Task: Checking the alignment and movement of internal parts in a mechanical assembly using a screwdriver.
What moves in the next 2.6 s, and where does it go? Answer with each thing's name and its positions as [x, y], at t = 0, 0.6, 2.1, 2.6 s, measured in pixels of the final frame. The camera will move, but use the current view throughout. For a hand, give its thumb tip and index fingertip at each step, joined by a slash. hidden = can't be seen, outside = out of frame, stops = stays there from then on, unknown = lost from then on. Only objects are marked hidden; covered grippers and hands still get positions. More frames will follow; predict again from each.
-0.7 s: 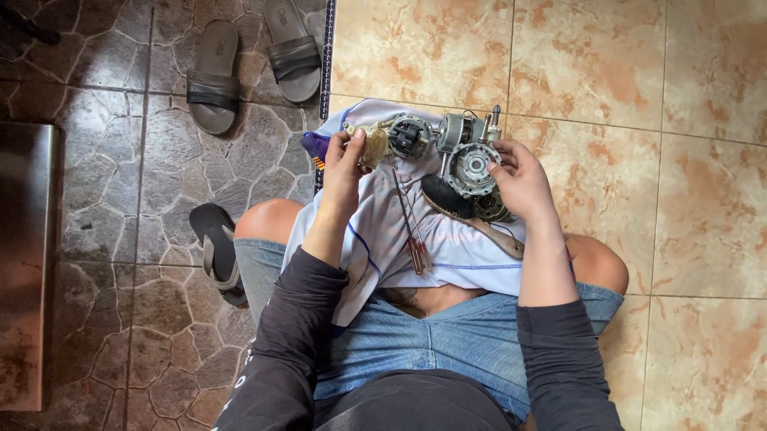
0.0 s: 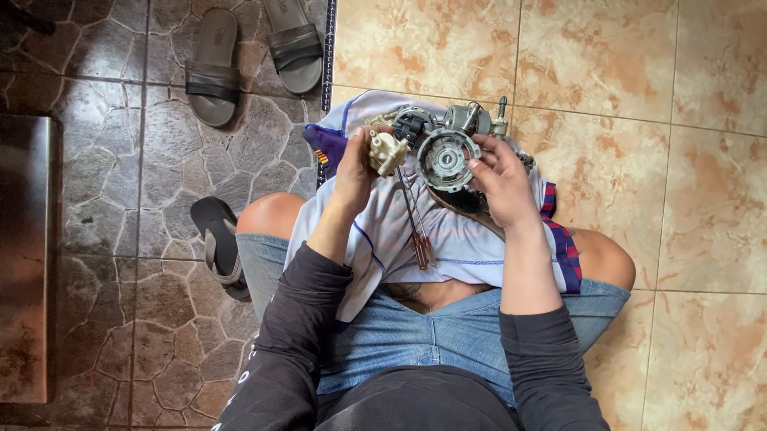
cream plastic gearbox: [386, 152] [418, 165] [427, 163] [429, 163]
round metal motor end cover: [448, 159] [435, 165] [424, 154] [426, 160]
left hand: [360, 124]/[390, 124] [413, 167]/[424, 143] [401, 156]/[413, 135] [397, 170]/[413, 133]
right hand: [471, 162]/[477, 138] [456, 167]/[462, 144] [427, 179]/[444, 157] [437, 174]/[450, 153]

